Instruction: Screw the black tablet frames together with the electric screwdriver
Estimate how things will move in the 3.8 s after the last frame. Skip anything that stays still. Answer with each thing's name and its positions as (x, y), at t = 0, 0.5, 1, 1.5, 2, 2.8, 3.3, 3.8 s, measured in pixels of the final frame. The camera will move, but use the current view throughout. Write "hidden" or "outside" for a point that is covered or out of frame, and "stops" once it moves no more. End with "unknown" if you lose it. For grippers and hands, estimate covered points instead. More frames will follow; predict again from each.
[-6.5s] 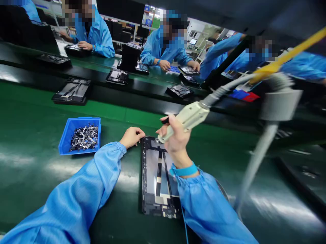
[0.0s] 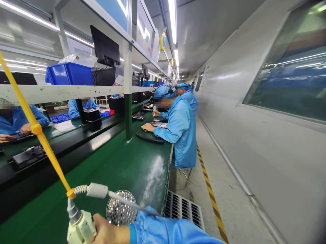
cream electric screwdriver: hidden hidden (86, 234) (123, 177) (115, 186) (112, 189) (102, 200) (91, 213)

